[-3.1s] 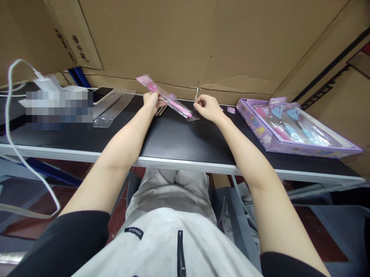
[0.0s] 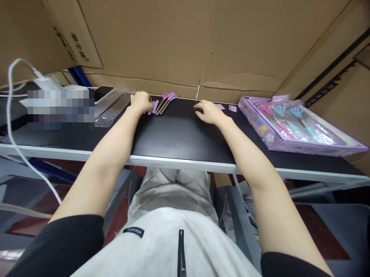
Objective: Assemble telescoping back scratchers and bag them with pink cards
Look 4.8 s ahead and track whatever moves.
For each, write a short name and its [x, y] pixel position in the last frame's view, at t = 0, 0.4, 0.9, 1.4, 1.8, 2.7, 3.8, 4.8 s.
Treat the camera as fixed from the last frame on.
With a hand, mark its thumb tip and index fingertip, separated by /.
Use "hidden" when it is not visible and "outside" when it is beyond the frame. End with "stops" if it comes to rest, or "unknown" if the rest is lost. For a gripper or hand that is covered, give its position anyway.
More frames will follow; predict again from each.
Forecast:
pink handle grip: [148, 104] [148, 103] [147, 99] [148, 100] [154, 100] [169, 104] [179, 101] [181, 103]
pink claw on telescoping metal rod: [162, 102] [162, 102] [160, 109] [164, 110] [182, 85] [205, 107] [207, 102] [209, 103]
left hand: [152, 106]/[151, 103] [151, 107]/[146, 101] [148, 106]/[146, 100] [148, 107]/[148, 105] [150, 111]/[154, 106] [171, 107]/[172, 105] [175, 103]/[176, 102] [181, 87]/[183, 90]
right hand: [194, 112]/[192, 108] [182, 108]/[178, 106] [155, 99]/[156, 104] [156, 101]/[158, 107] [176, 86]/[176, 90] [193, 109]/[189, 107] [197, 103]/[197, 103] [200, 103]/[198, 108]

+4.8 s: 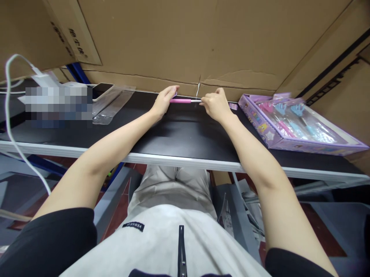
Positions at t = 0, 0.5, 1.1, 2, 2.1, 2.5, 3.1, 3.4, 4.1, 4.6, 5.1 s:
pink handle grip: [181, 101] [184, 102] [193, 112] [193, 116] [193, 116] [193, 116] [193, 116] [188, 115] [182, 111] [185, 106] [182, 103]
pink claw on telescoping metal rod: [209, 102] [209, 103] [198, 100] [195, 102] [195, 102] [195, 102] [195, 102] [194, 102] [194, 104] [202, 96] [206, 92]
left hand: [181, 85]/[182, 88] [182, 96]/[185, 90] [192, 121]/[194, 111] [184, 109]/[185, 99] [177, 107]/[180, 97] [169, 99]/[170, 97] [169, 99]/[172, 99] [178, 105]/[182, 106] [179, 115]/[178, 114] [182, 110]/[183, 107] [186, 105]/[183, 106]
right hand: [200, 101]/[198, 106] [202, 104]/[200, 106] [196, 108]/[191, 108] [198, 111]/[198, 107] [200, 110]/[201, 106] [201, 112]/[202, 110] [201, 112]/[201, 110] [193, 114]/[190, 108] [191, 113]/[185, 109] [199, 95]/[200, 94] [201, 87]/[203, 95]

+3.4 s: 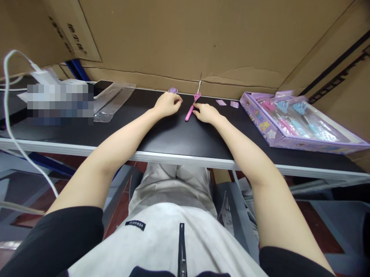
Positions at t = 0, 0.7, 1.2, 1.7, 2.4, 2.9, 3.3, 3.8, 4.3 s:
pink handle grip: [189, 113] [183, 108] [186, 103] [183, 101] [172, 95] [146, 92] [160, 92] [178, 94] [160, 86]
pink claw on telescoping metal rod: [195, 99] [195, 102] [204, 93] [208, 90] [207, 86] [209, 88] [213, 85] [206, 84] [213, 80]
left hand: [179, 103]/[183, 104] [180, 113]/[179, 112] [183, 108]/[184, 105] [187, 102]/[184, 103] [176, 96]/[174, 96] [158, 92]/[153, 93] unknown
right hand: [194, 111]/[192, 105] [192, 111]/[186, 106] [200, 93]/[201, 92] [202, 84]/[205, 92] [215, 73]/[209, 87] [246, 70]/[243, 88] [239, 68]/[230, 86] [208, 75]/[204, 85] [237, 66]/[228, 79]

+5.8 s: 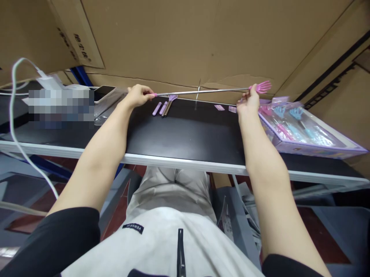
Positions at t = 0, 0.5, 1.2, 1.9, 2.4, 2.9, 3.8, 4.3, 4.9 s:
pink handle grip: [149, 95] [182, 102] [179, 115] [200, 121] [202, 118] stops
pink claw on telescoping metal rod: [217, 90] [207, 92] [188, 100] [194, 105] [201, 104] stops
clear plastic sleeve bag: [112, 109] [112, 109] [112, 109] [112, 109] [112, 109] [112, 109] [127, 108] [132, 108] [144, 105]
left hand: [156, 95]/[155, 98] [188, 102]/[184, 106] [185, 106]/[185, 113] [188, 120]/[191, 121] [187, 122]/[187, 124] [187, 123]/[187, 124] unknown
right hand: [255, 82]/[251, 89] [205, 80]/[203, 93] [182, 110]/[183, 115] [192, 112]/[192, 114] [201, 117]/[199, 120] [198, 114]/[200, 122] [204, 117]/[205, 119] stops

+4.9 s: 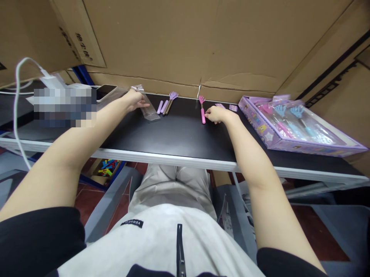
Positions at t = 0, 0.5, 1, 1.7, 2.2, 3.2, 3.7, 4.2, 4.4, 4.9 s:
pink handle grip: [203, 116] [203, 116] [203, 116] [203, 116] [203, 116] [203, 116] [208, 111] [211, 107] stops
pink claw on telescoping metal rod: [202, 102] [202, 102] [202, 102] [202, 102] [202, 102] [202, 102] [198, 102] [195, 101] [193, 101] [188, 105]
clear plastic sleeve bag: [145, 103] [146, 105] [145, 104] [161, 87] [162, 96] [161, 98] [156, 100] [150, 100] stops
left hand: [147, 99]/[143, 89] [142, 105]/[151, 104] [147, 114]/[154, 107] [177, 98]/[181, 85] [173, 103]/[186, 92] [177, 108]/[184, 92] [168, 106]/[174, 103] [162, 105]/[166, 104] [158, 104]/[164, 103] [158, 104]/[164, 102]
right hand: [205, 116]/[205, 117] [206, 116]/[205, 118] [206, 116]/[205, 119] [194, 96]/[193, 104] [191, 109]/[194, 107] [192, 111]/[194, 109] unknown

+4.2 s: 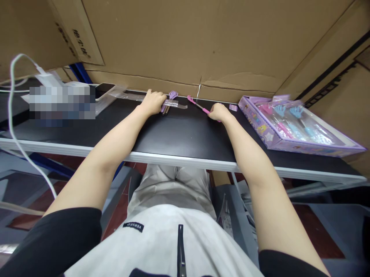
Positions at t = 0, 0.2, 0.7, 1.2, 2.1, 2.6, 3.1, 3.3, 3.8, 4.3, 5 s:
pink handle grip: [212, 107] [213, 106] [213, 105] [206, 106] [190, 106] [184, 107] [184, 108] [184, 110] [187, 113] [188, 116] [181, 119]
pink claw on telescoping metal rod: [195, 100] [194, 100] [189, 105] [180, 105] [159, 101] [151, 99] [150, 98] [155, 97] [171, 98] [186, 100] [186, 101]
clear plastic sleeve bag: [150, 99] [149, 99] [149, 100] [152, 100] [154, 101] [159, 102] [160, 102] [164, 101] [182, 103] [188, 107] [185, 108]
left hand: [162, 104]/[166, 103] [158, 104]/[164, 102] [158, 104]/[163, 101] [164, 103]/[167, 102] [165, 104]/[170, 102] [170, 104]/[176, 105] [171, 104]/[176, 106] [172, 105]/[177, 106] [185, 107]/[189, 105] [184, 116]/[192, 113] [181, 112]/[186, 115]

